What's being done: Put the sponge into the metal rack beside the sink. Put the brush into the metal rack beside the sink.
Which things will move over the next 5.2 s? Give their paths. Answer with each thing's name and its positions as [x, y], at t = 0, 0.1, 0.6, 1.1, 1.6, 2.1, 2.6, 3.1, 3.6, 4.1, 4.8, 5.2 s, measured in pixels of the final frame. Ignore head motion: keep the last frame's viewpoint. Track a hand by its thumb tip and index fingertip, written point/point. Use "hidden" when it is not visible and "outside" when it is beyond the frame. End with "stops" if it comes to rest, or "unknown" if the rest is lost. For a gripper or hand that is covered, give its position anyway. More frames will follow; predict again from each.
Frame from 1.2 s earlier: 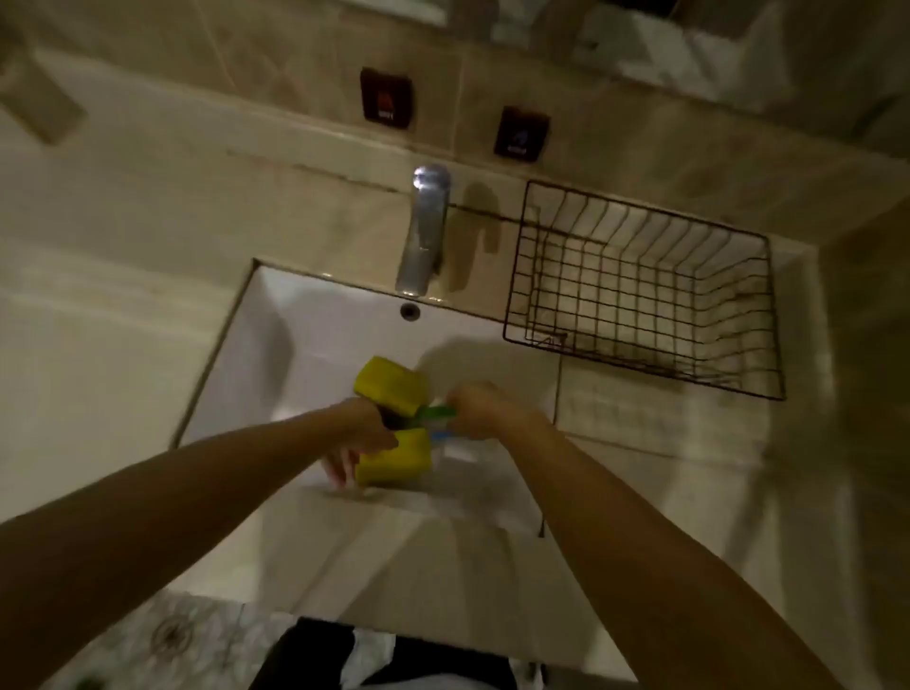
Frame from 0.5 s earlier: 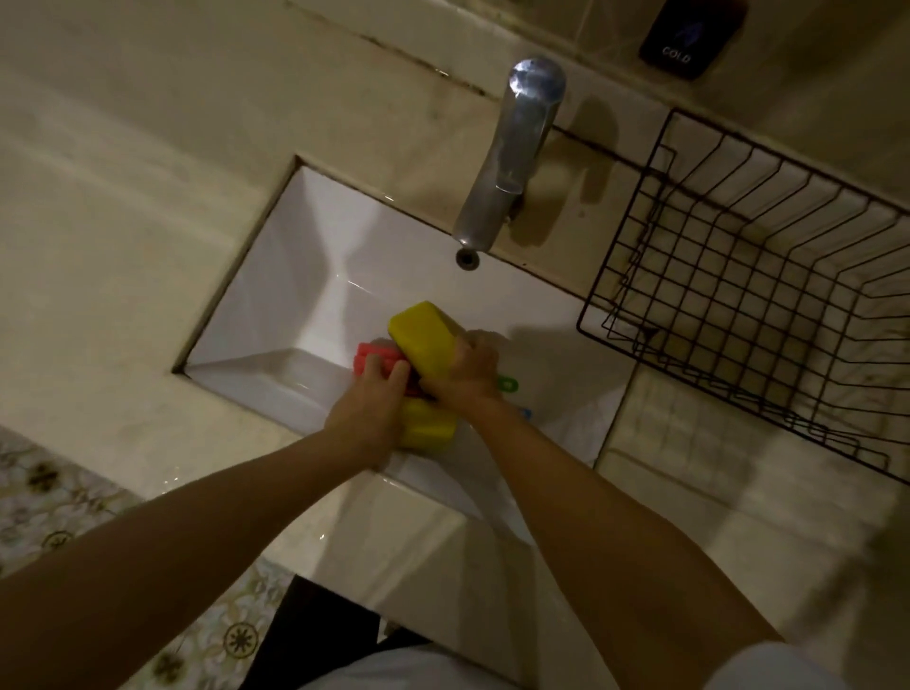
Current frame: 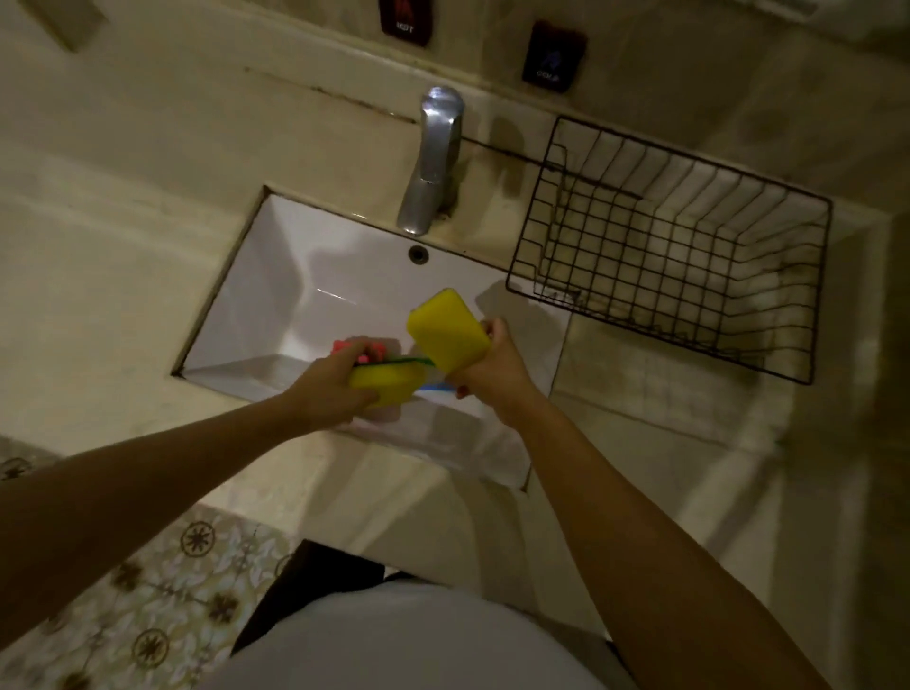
yellow sponge with green scouring pad: [449, 330] [468, 326] [528, 333] [648, 205] [589, 204] [600, 215] stops
yellow sponge with green scouring pad: [388, 378] [397, 374] [456, 311] [528, 249] [533, 235] [565, 217] [618, 194] [604, 192] stops
red sponge brush with green handle: [431, 340] [431, 340] [431, 340] [431, 340] [431, 340] [431, 340] [431, 340] [431, 340] [431, 340] [398, 356] [414, 331] [449, 299]
red sponge brush with blue handle: [429, 387] [429, 387] [429, 387] [429, 387] [429, 387] [429, 387] [429, 387] [429, 387] [429, 387] [405, 375] [389, 345] [412, 313]
left hand: [386, 392]/[396, 353] [397, 398]/[409, 357] [487, 332]/[498, 308] [515, 279]/[535, 209] [523, 266]/[535, 198] [553, 250]/[563, 168] [530, 250]/[527, 208] [530, 248]/[528, 208] [451, 317]/[448, 316] [415, 377]/[423, 374] [426, 367]/[430, 361] [452, 331]/[462, 326]
right hand: [443, 376]/[470, 337] [452, 374]/[489, 333] [556, 344]/[546, 315] [642, 237]/[662, 200] [593, 232]/[605, 194] [583, 254]/[581, 193] [628, 215]/[627, 194] [613, 218]/[611, 195] [494, 309]/[484, 303] [442, 370]/[443, 367] [425, 374]/[435, 378] [488, 340]/[481, 354]

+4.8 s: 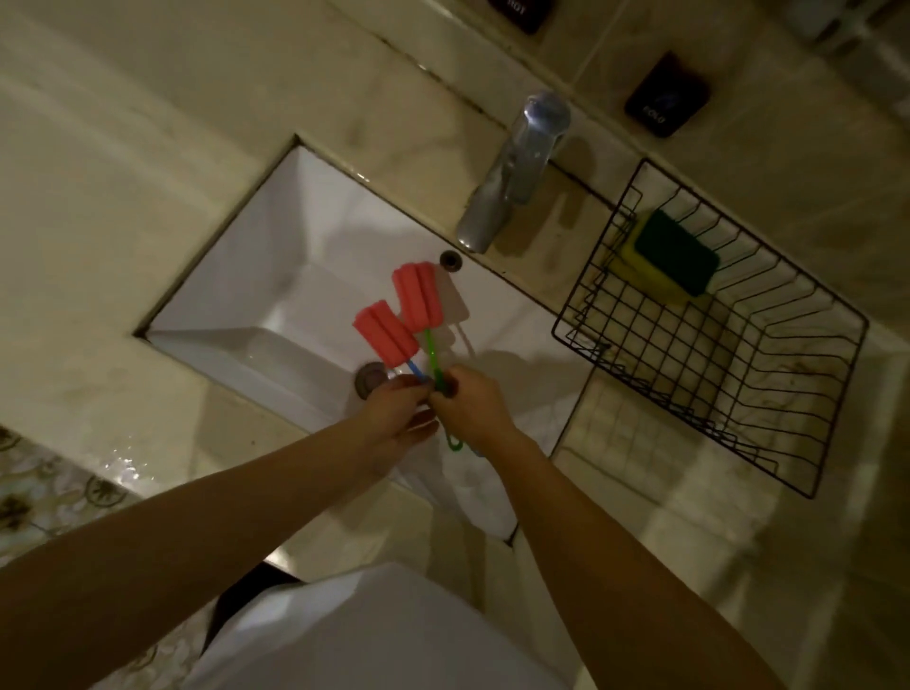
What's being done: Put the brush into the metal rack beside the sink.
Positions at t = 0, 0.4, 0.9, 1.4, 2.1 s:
red sponge brush with green handle: [431, 346] [498, 336] [677, 335] [672, 323] [713, 319]
red sponge brush with blue handle: [414, 368] [468, 361] [608, 361] [634, 374] [668, 334]
left hand: [434, 388]/[438, 380] [491, 372]/[501, 368] [639, 370]/[647, 379] [669, 386]/[667, 399] [693, 349]/[706, 355]
right hand: [432, 395]/[441, 401] [525, 390]/[512, 402] [721, 388]/[719, 378] [706, 358]/[704, 355] [699, 371]/[683, 368]

